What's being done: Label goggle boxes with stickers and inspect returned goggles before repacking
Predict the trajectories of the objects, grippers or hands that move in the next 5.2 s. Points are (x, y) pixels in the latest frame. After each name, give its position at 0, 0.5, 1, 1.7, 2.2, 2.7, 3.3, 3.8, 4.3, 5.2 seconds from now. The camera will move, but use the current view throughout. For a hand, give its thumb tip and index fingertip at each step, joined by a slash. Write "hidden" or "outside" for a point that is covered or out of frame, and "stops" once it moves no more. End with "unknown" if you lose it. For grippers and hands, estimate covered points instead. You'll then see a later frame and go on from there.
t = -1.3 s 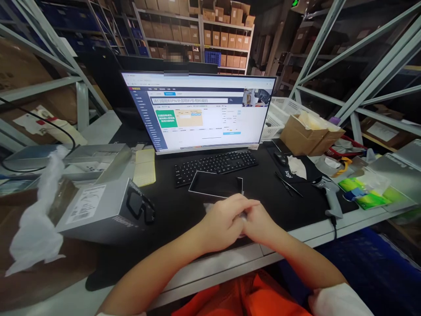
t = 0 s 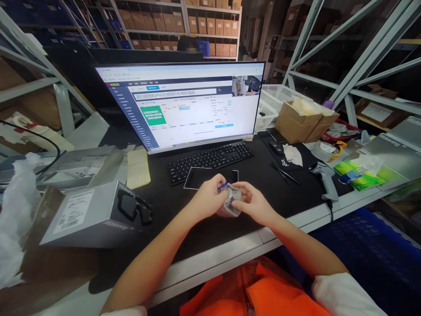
gray drawstring pouch: (231, 200) (226, 203) (232, 202) (239, 214) (262, 192) (275, 183) (268, 201) (241, 206) (233, 208) (227, 210)
black zippered goggle case: (206, 177) (206, 177) (206, 177) (206, 177) (220, 178) (223, 172) (239, 216) (241, 225) (237, 223) (234, 223)
left hand: (226, 191)/(227, 189) (224, 190)/(229, 193) (222, 186)/(219, 184) (238, 207)/(244, 200) (217, 183)/(208, 184) (215, 190)/(204, 200) (214, 212)/(220, 209) (218, 226)/(222, 199) (223, 222)/(220, 197) (225, 220)/(221, 197)
right hand: (231, 205)/(232, 189) (239, 207)/(239, 193) (268, 191)/(272, 209) (236, 212)/(233, 202) (278, 187)/(275, 185) (295, 185)/(291, 184) (291, 209)/(290, 201) (261, 204)/(253, 200) (253, 204)/(243, 198) (239, 204)/(241, 204)

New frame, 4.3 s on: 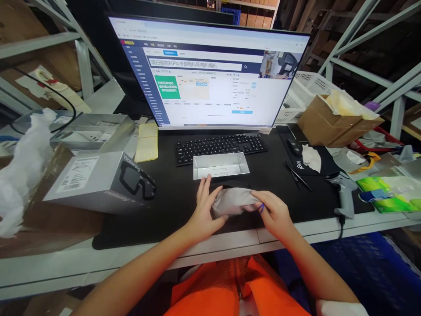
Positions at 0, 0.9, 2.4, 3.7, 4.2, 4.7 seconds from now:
black zippered goggle case: (237, 219) (234, 218) (235, 215) (240, 202) (233, 205) (231, 194)
left hand: (223, 214)/(224, 188) (225, 212)/(225, 188) (226, 216)/(220, 221) (215, 205)/(217, 199) (215, 200)/(204, 212) (251, 207)/(244, 212)
right hand: (258, 203)/(249, 194) (242, 199)/(245, 199) (262, 212)/(249, 205) (251, 217)/(249, 186) (246, 219)/(240, 188) (240, 208)/(236, 193)

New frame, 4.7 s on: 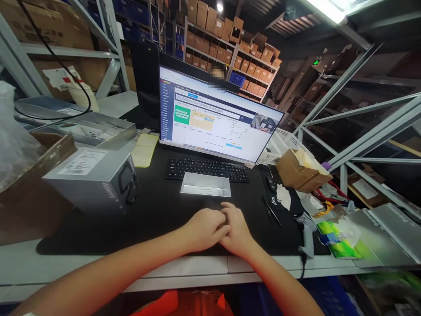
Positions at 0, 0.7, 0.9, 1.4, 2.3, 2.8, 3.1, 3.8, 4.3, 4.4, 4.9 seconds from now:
black zippered goggle case: (212, 213) (217, 218) (219, 218) (218, 221) (208, 179) (206, 194) (206, 198) (204, 199) (228, 176) (222, 178) (208, 187)
silver open inner box: (206, 184) (206, 184) (206, 184) (206, 184) (206, 184) (206, 205) (206, 208) (200, 209) (215, 171) (210, 173) (205, 190)
silver box sleeve with goggle picture: (95, 180) (95, 180) (95, 180) (95, 180) (95, 180) (95, 180) (95, 180) (98, 174) (161, 166) (169, 165) (161, 169)
left hand: (228, 227)/(220, 232) (193, 216)/(190, 218) (201, 223)/(202, 216) (207, 233)/(211, 227) (187, 168)/(192, 169) (192, 177)/(193, 179) (194, 186)/(196, 184) (120, 186)/(82, 171) unknown
right hand: (217, 229)/(216, 214) (241, 211)/(245, 225) (241, 207)/(241, 221) (236, 212)/(230, 222) (228, 174)/(225, 170) (221, 182)/(217, 180) (216, 186)/(213, 180) (202, 216)/(197, 190) (219, 190)/(230, 165) (214, 192)/(225, 168) (205, 202)/(206, 180)

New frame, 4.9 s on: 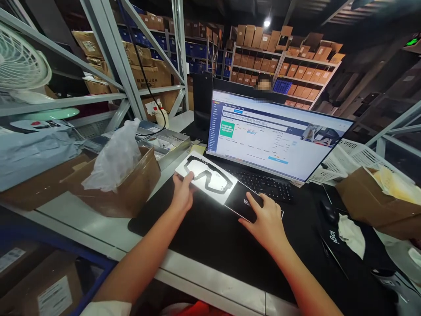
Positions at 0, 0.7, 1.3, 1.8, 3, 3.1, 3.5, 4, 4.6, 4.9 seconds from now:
silver open inner box: (245, 205) (257, 212) (258, 209) hidden hidden hidden hidden hidden hidden hidden
silver box sleeve with goggle picture: (207, 177) (208, 179) (209, 182) (226, 197) (237, 193) (238, 195) (236, 206) (233, 209) (237, 221) (237, 221)
gray barcode scanner: (408, 315) (408, 315) (408, 315) (408, 315) outside outside (334, 295) (303, 270) stops
left hand: (194, 173)/(185, 172) (200, 176)/(190, 175) (200, 177)/(191, 178) (216, 198)/(205, 184) (231, 214)/(215, 180) (232, 215)/(216, 181) (226, 212)/(226, 193) (222, 209)/(230, 191) (221, 236)/(234, 209) (223, 238)/(235, 210)
right hand: (243, 218)/(246, 195) (272, 233)/(266, 202) (268, 198)/(271, 190) (249, 211)/(265, 188) unknown

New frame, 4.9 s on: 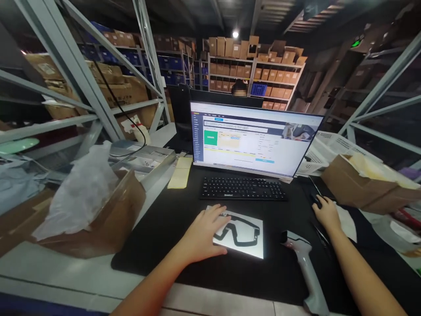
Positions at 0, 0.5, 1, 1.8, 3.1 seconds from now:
left hand: (223, 254)/(231, 220) (220, 250)/(229, 220) (218, 245)/(229, 219) (226, 246)/(226, 215) (225, 250)/(227, 218)

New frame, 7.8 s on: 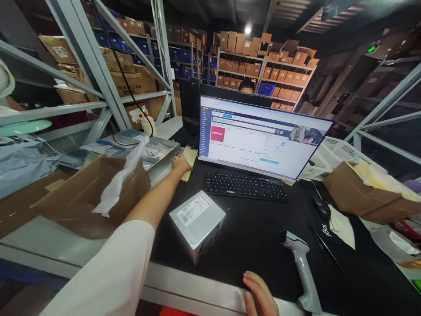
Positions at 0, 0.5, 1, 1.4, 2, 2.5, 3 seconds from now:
silver box sleeve with goggle picture: (199, 225) (199, 225) (199, 225) (199, 224) (237, 226) (259, 229) (263, 228)
yellow sticker sheets: (188, 162) (179, 167) (190, 168) (178, 182) (180, 195) (185, 233) (200, 261)
left hand: (192, 167)/(182, 156) (184, 166)/(181, 162) (187, 170)/(186, 160) (181, 178)/(179, 169) (179, 186)/(181, 185) (178, 234)/(189, 231) (195, 263)/(210, 254)

